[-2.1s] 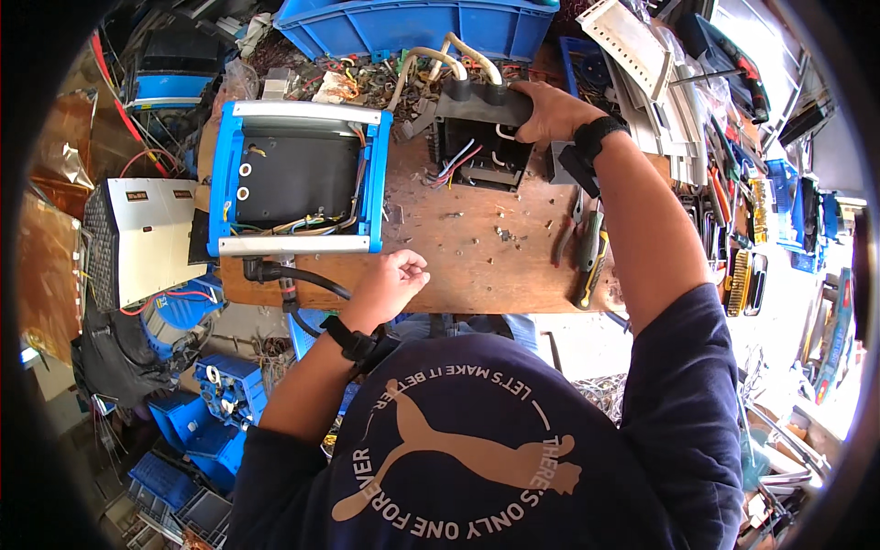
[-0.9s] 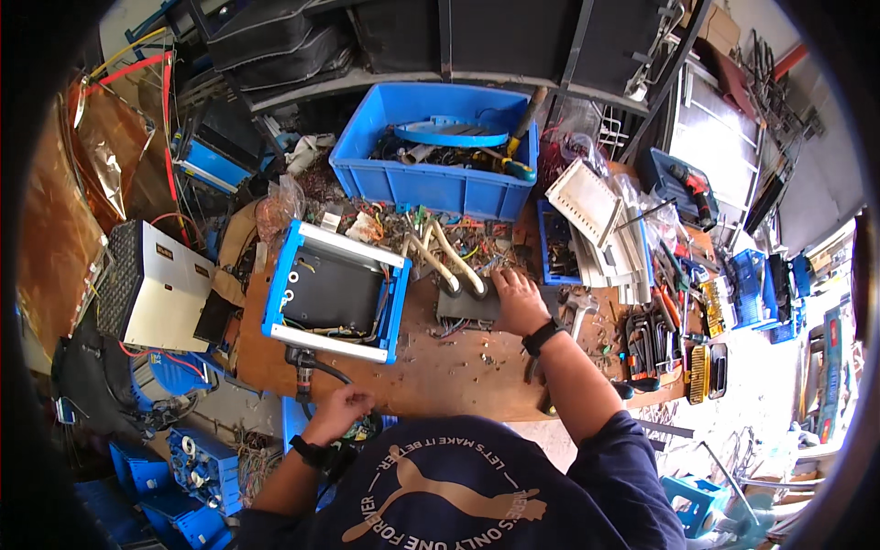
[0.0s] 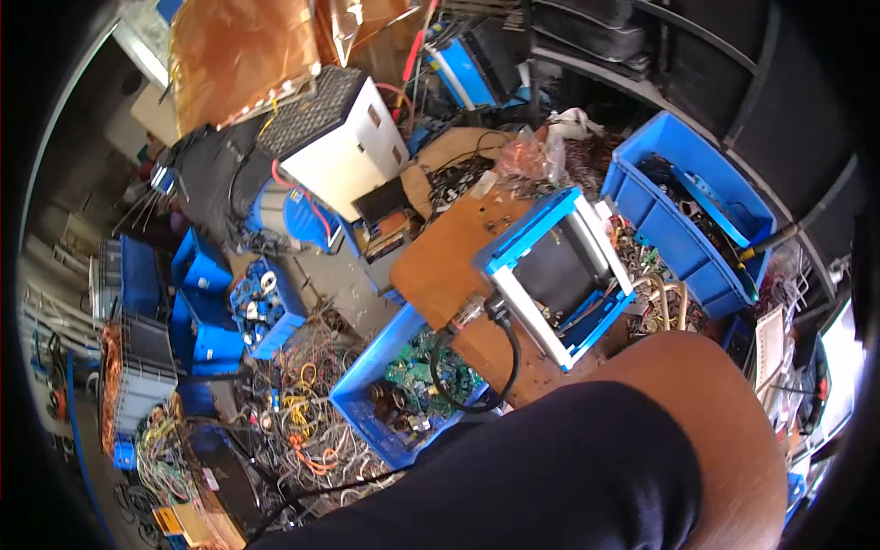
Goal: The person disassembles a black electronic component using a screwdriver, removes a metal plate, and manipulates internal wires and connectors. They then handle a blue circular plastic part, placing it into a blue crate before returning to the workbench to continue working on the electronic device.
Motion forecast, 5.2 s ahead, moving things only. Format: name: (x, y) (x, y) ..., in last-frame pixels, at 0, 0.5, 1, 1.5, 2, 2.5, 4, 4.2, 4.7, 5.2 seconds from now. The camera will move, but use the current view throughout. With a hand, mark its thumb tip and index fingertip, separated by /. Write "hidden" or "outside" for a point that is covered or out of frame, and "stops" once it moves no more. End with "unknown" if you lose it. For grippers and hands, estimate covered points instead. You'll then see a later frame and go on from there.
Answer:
left hand: (727, 541)/(734, 527) (739, 443)/(748, 428) (522, 374)/(527, 366) (520, 428)/(528, 418) (522, 454)/(536, 445) (495, 462)/(502, 453) (560, 414)/(561, 397) (568, 411)/(569, 392) stops
right hand: (662, 394)/(695, 368) (663, 426)/(686, 411) (618, 447)/(626, 437) (564, 474)/(569, 463) (543, 485)/(545, 475) (542, 504)/(548, 495) (553, 476)/(560, 469) (557, 480)/(564, 474) (548, 477)/(554, 470) (545, 477)/(552, 470)

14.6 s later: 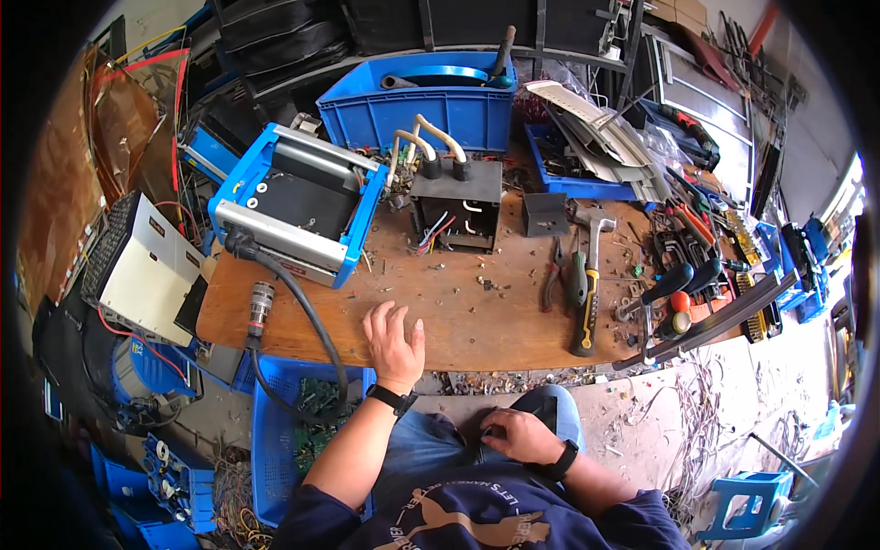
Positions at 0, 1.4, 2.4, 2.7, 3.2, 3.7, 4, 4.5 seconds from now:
black transformer unit with cream cables: (457, 203) (457, 203) (457, 203) (457, 203) (461, 208) (471, 207) (486, 197) (457, 251)
left hand: (420, 325)/(403, 307) (415, 323)/(399, 308) (416, 322)/(400, 306) (395, 353)/(381, 336) (341, 452)/(334, 446) (325, 475)/(318, 466) (363, 444)/(363, 424) (398, 342)/(389, 269)
right hand: (489, 441)/(486, 428) (485, 442)/(484, 430) (492, 445)/(483, 432) (495, 397)/(494, 377) (421, 165)/(456, 131) (443, 144)/(470, 143) (472, 110)/(499, 119) (549, 104)/(556, 122)

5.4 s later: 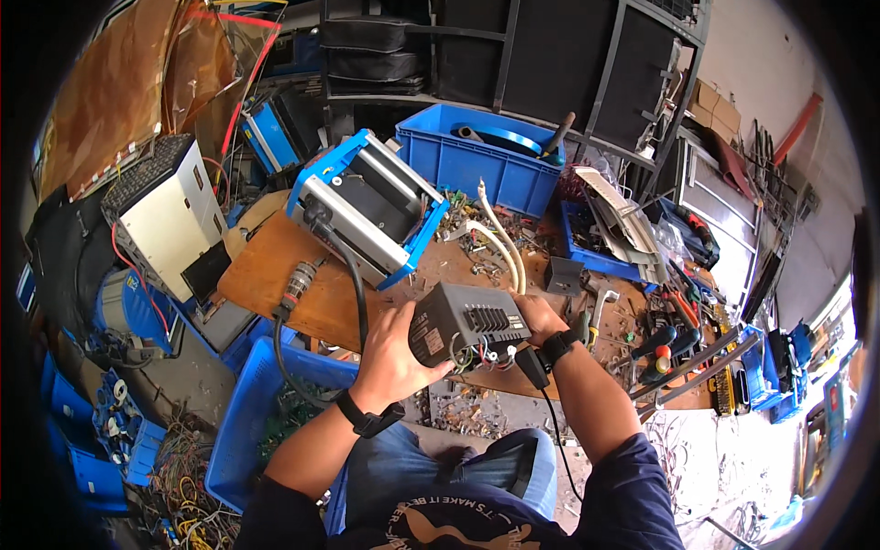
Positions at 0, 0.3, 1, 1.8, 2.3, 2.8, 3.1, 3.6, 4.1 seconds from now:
black transformer unit with cream cables: (470, 327) (473, 326) (488, 309) (480, 296) stops
left hand: (446, 362)/(415, 303) (450, 359)/(416, 304) (469, 322)/(466, 271) (462, 299)/(458, 252) (452, 289)/(442, 253) (456, 298)/(442, 255) (459, 294)/(443, 255) (459, 296)/(444, 258) (455, 304)/(444, 257)
right hand: (509, 288)/(498, 303) (507, 291)/(501, 303) (515, 299)/(516, 270) (506, 274)/(514, 252) stops

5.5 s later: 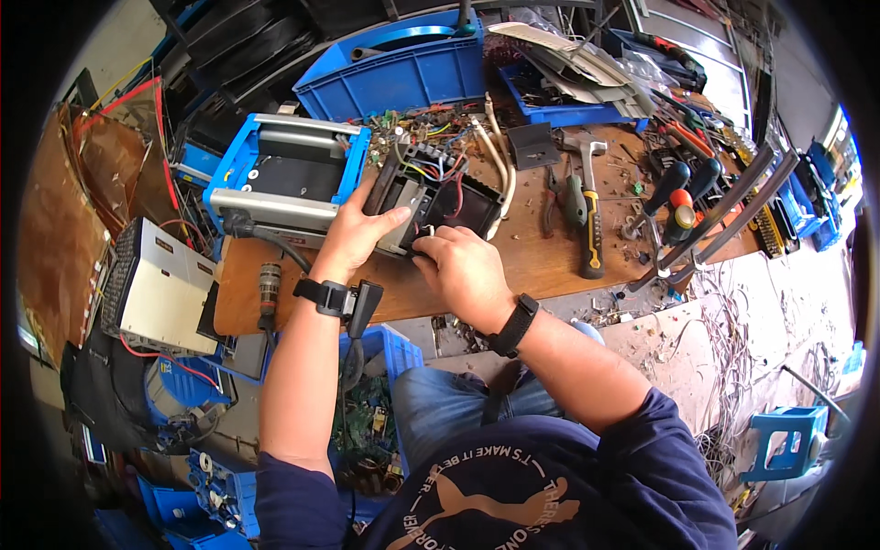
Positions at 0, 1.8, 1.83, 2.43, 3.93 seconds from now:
left hand: (408, 210)/(388, 177) (390, 193)/(385, 175) (389, 192)/(386, 174) (368, 200)/(364, 183) (385, 211)/(372, 187)
right hand: (420, 262)/(421, 250) (429, 285)/(431, 273) (436, 292)/(438, 279) (545, 320)/(547, 308) (526, 282)/(532, 260)

